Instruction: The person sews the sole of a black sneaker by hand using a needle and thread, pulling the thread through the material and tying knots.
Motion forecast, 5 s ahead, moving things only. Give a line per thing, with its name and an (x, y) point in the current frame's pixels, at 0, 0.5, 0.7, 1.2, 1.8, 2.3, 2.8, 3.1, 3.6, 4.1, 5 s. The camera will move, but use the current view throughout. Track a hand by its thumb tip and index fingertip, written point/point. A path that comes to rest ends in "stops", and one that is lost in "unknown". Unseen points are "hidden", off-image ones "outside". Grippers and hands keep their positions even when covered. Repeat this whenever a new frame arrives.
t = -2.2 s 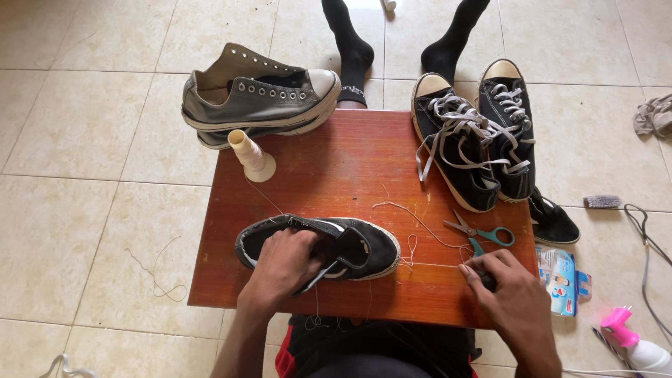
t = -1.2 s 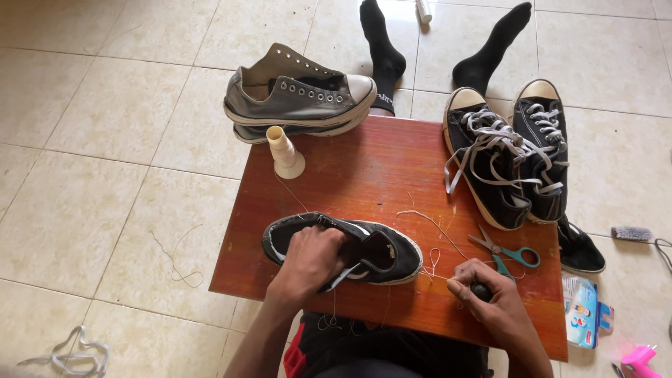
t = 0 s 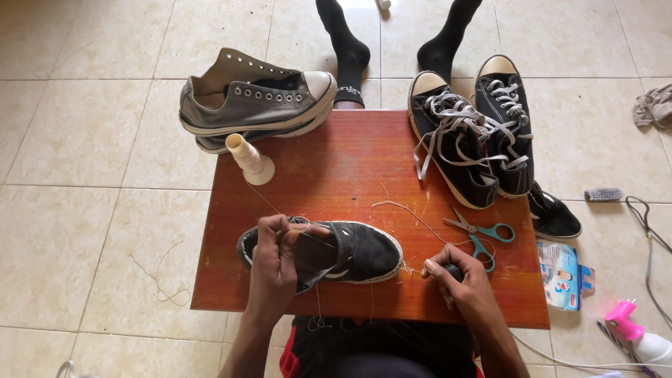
dark-handled sewing awl: (450, 272) (451, 271) (451, 271) (449, 278) (461, 278) (458, 279) (444, 281) (435, 283) (431, 281) (431, 281) (421, 260)
left hand: (293, 230)/(292, 236) (313, 260)/(309, 258) (327, 272)/(310, 272) (320, 267)/(308, 277) (310, 243)/(292, 252) (292, 179)/(281, 144) (354, 252)/(320, 273) (361, 260)/(363, 261) (360, 258)/(360, 247) (360, 257)/(361, 251) (353, 260)/(356, 263)
right hand: (427, 262)/(429, 277) (427, 263)/(432, 276) (427, 263)/(431, 277) (424, 272)/(423, 280) (438, 268)/(445, 282) (435, 273)/(438, 283) (474, 264)/(456, 244) (419, 283)/(413, 267) (415, 278)/(409, 270) (414, 278)/(409, 270) (411, 269)/(415, 263)

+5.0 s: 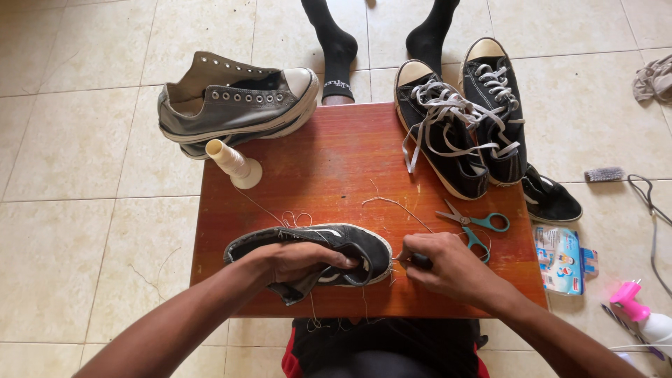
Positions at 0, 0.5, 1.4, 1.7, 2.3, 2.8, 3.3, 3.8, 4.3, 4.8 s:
black sneaker with white side stripe: (317, 250) (316, 251) (309, 263) (302, 276) (307, 262) (310, 267) (309, 268) (303, 270) (315, 265) (316, 262)
dark-handled sewing awl: (417, 260) (413, 258) (413, 297) (401, 326) (418, 284) (418, 288) (416, 287) (411, 291) (408, 295) (398, 289)
left hand: (348, 265)/(351, 267) (352, 264)/(366, 267) (333, 284)/(349, 277) (305, 303)/(316, 297) (335, 259)/(294, 273) (307, 258)/(299, 276) (297, 266)/(302, 267) (290, 306)/(293, 306) (317, 276)/(317, 278) (329, 277)/(316, 286)
right hand: (407, 270)/(411, 265) (405, 264)/(407, 263) (402, 306)/(403, 287) (386, 339)/(402, 321) (409, 288)/(403, 276) (410, 293)/(405, 276) (408, 292)/(402, 277) (396, 291)/(402, 289) (391, 293)/(400, 294) (388, 292)/(395, 285)

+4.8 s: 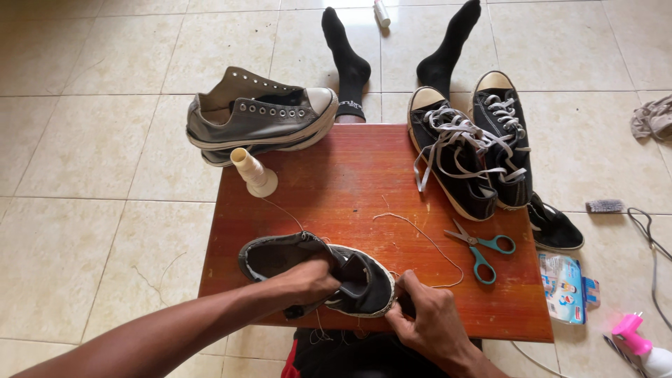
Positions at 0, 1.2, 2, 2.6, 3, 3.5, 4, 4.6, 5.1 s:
dark-handled sewing awl: (404, 302) (402, 301) (402, 299) (419, 301) (431, 303) (443, 313) (446, 309) (447, 302) (444, 302)
left hand: (337, 287)/(324, 294) (339, 291)/(329, 298) (335, 294)/(328, 295) (338, 281)/(346, 277) (346, 284)/(356, 278) (346, 280)/(340, 283) (323, 279)/(327, 286) (299, 209)/(268, 224) (329, 201)/(279, 211)
right hand: (394, 304)/(402, 298) (390, 305)/(399, 298) (393, 306)/(403, 298) (417, 308)/(417, 304) (412, 301)/(445, 304) (410, 333)/(430, 301) (416, 304)/(419, 306) (418, 296)/(423, 302) (417, 293)/(422, 301)

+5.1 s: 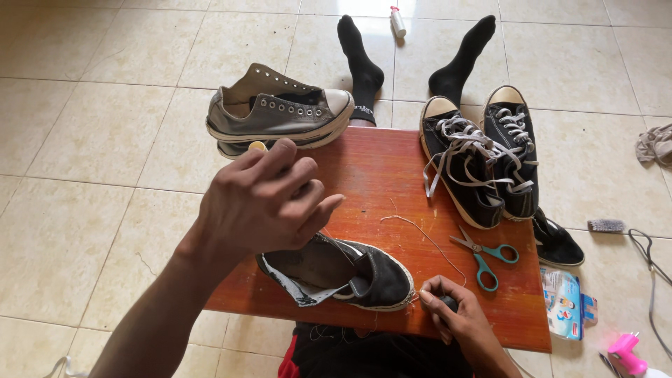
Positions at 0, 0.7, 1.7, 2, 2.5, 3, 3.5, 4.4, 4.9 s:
dark-handled sewing awl: (445, 303) (445, 301) (461, 304) (458, 301) (488, 322) (493, 319) (455, 289) (433, 298) (444, 298)
left hand: (348, 192)/(299, 198) (347, 275)/(327, 283) (341, 279)/(353, 278) (346, 276)/(344, 273) (352, 273)/(338, 274) (353, 269)/(333, 274) (324, 269)/(320, 274) (324, 260)/(317, 261) (322, 263)/(316, 264)
right hand: (420, 293)/(424, 301) (420, 291)/(424, 301) (443, 290)/(438, 294) (439, 286)/(434, 292) (460, 315)/(472, 326) (461, 320)/(468, 315) (437, 286)/(437, 288) (419, 288)/(419, 283) (430, 301)/(432, 304)

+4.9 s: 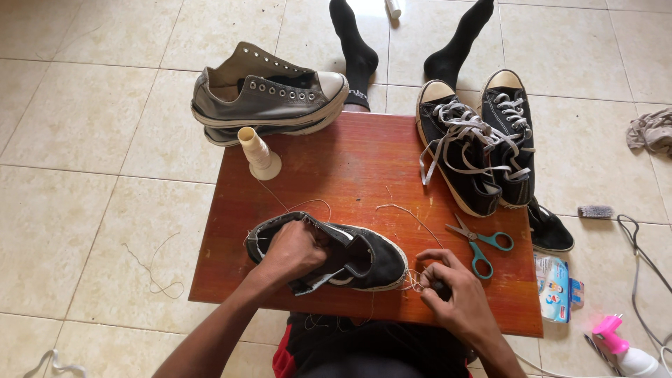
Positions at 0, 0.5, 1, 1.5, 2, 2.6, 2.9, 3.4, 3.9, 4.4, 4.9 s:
dark-handled sewing awl: (439, 288) (483, 301) (504, 256) (497, 158) (443, 260) (446, 272) (440, 279) (452, 274) (453, 274) (452, 279) (451, 281)
white sewing thread: (428, 230) (431, 237) (420, 254) (426, 209) (396, 210) (398, 215) (403, 216) (412, 220) (425, 223) stops
left hand: (315, 254)/(309, 255) (317, 252)/(309, 256) (314, 253)/(308, 254) (315, 253)/(307, 254) (313, 257)/(310, 257) (325, 249)/(309, 261) (325, 247)/(305, 260) (322, 251)/(302, 261) (316, 229)/(283, 246) (280, 202)/(250, 170) (346, 258)/(326, 261)
right hand: (425, 290)/(427, 294) (475, 310)/(475, 311) (485, 242)/(480, 237) (463, 126)/(464, 120) (419, 254)/(404, 249) (421, 262)/(407, 262) (422, 275)/(422, 270) (431, 269)/(438, 283) (427, 265)/(436, 278) (427, 269)/(432, 284) (427, 271)/(431, 285)

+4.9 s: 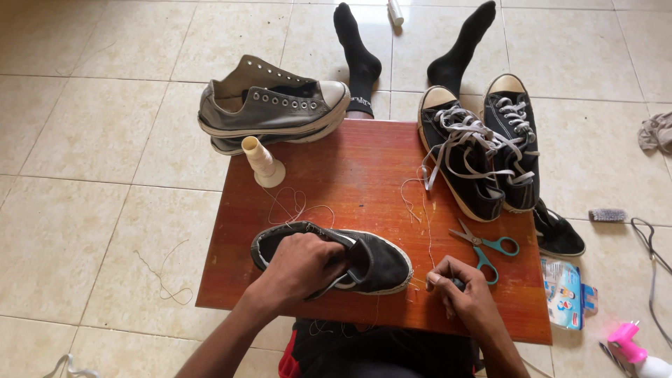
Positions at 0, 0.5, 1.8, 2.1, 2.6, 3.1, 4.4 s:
black sneaker with white side stripe: (342, 260) (340, 257) (346, 254) (353, 258) (353, 258) (346, 252) (320, 248)
dark-handled sewing awl: (455, 285) (457, 284) (466, 301) (464, 298) (478, 296) (436, 301) (422, 303)
left hand: (349, 262)/(329, 265) (337, 250)/(313, 264) (374, 261)/(323, 260) (346, 228)/(307, 242) (345, 211)/(322, 221) (383, 260)/(347, 271) (366, 272)/(353, 269)
right hand: (431, 274)/(434, 289) (431, 273)/(434, 288) (439, 292)/(441, 308) (438, 288)/(452, 304) (448, 281)/(448, 296) (411, 294)/(412, 274) (403, 299)/(396, 287)

